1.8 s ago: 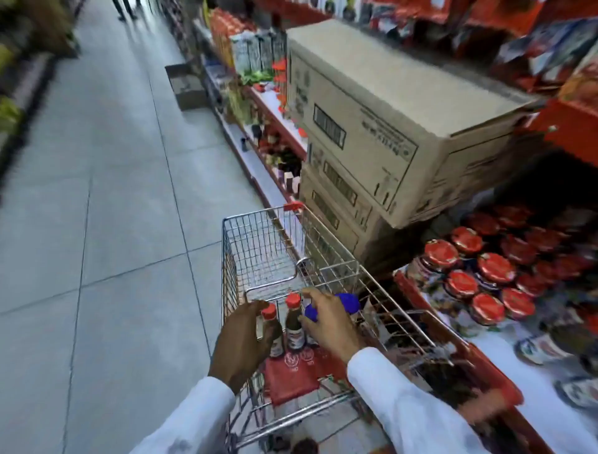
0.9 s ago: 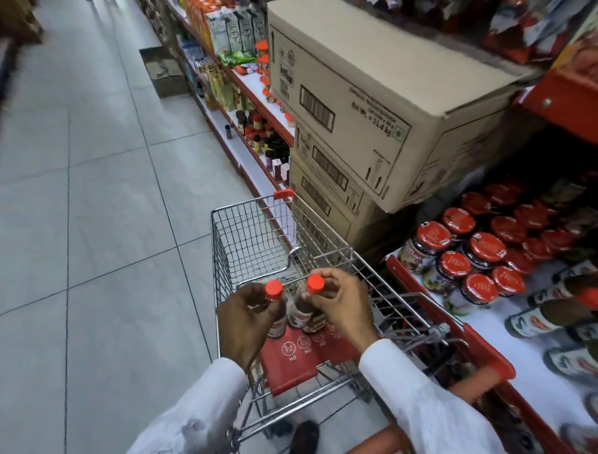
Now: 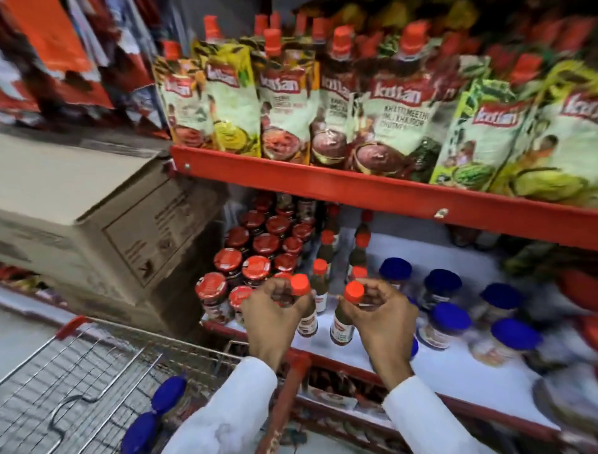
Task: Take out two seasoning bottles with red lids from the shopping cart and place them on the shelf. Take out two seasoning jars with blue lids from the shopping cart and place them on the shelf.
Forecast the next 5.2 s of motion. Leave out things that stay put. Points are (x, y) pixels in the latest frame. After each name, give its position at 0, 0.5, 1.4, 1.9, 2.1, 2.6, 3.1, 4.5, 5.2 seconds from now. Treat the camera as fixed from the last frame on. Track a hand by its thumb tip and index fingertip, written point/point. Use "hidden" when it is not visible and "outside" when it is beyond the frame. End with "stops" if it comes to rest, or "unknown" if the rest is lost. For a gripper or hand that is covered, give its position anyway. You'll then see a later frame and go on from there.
small sauce bottle with red cap: (304, 306) (318, 312) (313, 306) stops
dark seasoning jar with blue lid: (147, 436) (147, 436) (147, 436) (153, 440) (158, 438) (158, 439) (152, 391) (448, 358) (453, 357)
tan seasoning jar with blue lid: (178, 401) (178, 401) (178, 401) (178, 401) (176, 402) (179, 400) (238, 350) (499, 371) (508, 371)
left hand: (310, 295)/(299, 290) (329, 302)/(316, 297) (208, 365)/(186, 341) outside (160, 441)/outside (156, 448)/(134, 446) (154, 428)/(139, 384) (448, 377)/(444, 347) (417, 350)/(405, 311)
right hand: (341, 299)/(353, 284) (343, 303)/(357, 290) (267, 344)/(273, 296) (168, 412)/(168, 375) (174, 420)/(177, 394) (175, 423)/(173, 389) (237, 377)/(230, 336) (508, 392)/(522, 362) (474, 360)/(504, 315)

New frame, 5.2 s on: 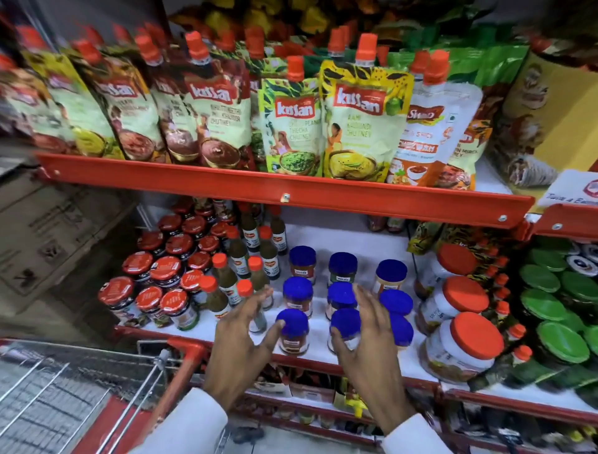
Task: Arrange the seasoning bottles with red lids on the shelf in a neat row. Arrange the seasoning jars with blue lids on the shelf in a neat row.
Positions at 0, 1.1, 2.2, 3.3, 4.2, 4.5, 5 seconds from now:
left hand: (281, 324)/(273, 290) (214, 296)/(208, 272) (214, 298)/(214, 278) (215, 298)/(211, 277) (232, 286)/(226, 270) (323, 330)/(324, 315) (337, 341)/(344, 320)
right hand: (334, 327)/(358, 284) (239, 297)/(243, 282) (238, 306)/(244, 282) (237, 308)/(243, 285) (292, 322)/(298, 298) (352, 330)/(362, 307) (362, 335)/(354, 310)

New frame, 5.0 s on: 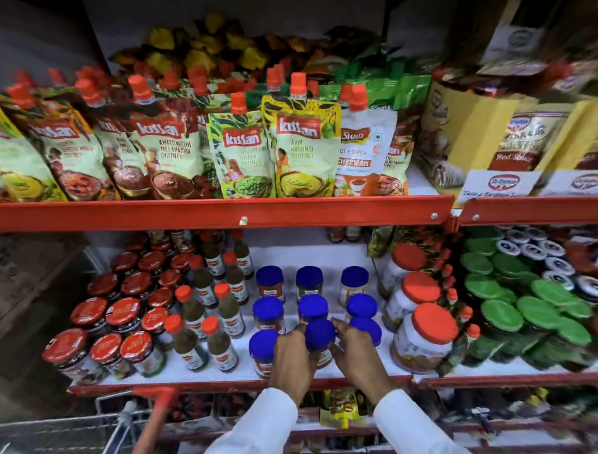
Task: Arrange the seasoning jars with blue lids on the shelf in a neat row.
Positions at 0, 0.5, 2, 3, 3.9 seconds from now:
tan seasoning jar with blue lid: (365, 333) (365, 333) (362, 340) (361, 343) (366, 349)
left hand: (311, 353)/(316, 332) (302, 354)/(313, 336) (319, 336)/(331, 307) (366, 348)/(360, 318) (365, 354)/(368, 336)
right hand: (334, 343)/(324, 320) (331, 349)/(329, 326) (375, 348)/(374, 333) (385, 345)/(384, 324) (390, 353)/(385, 330)

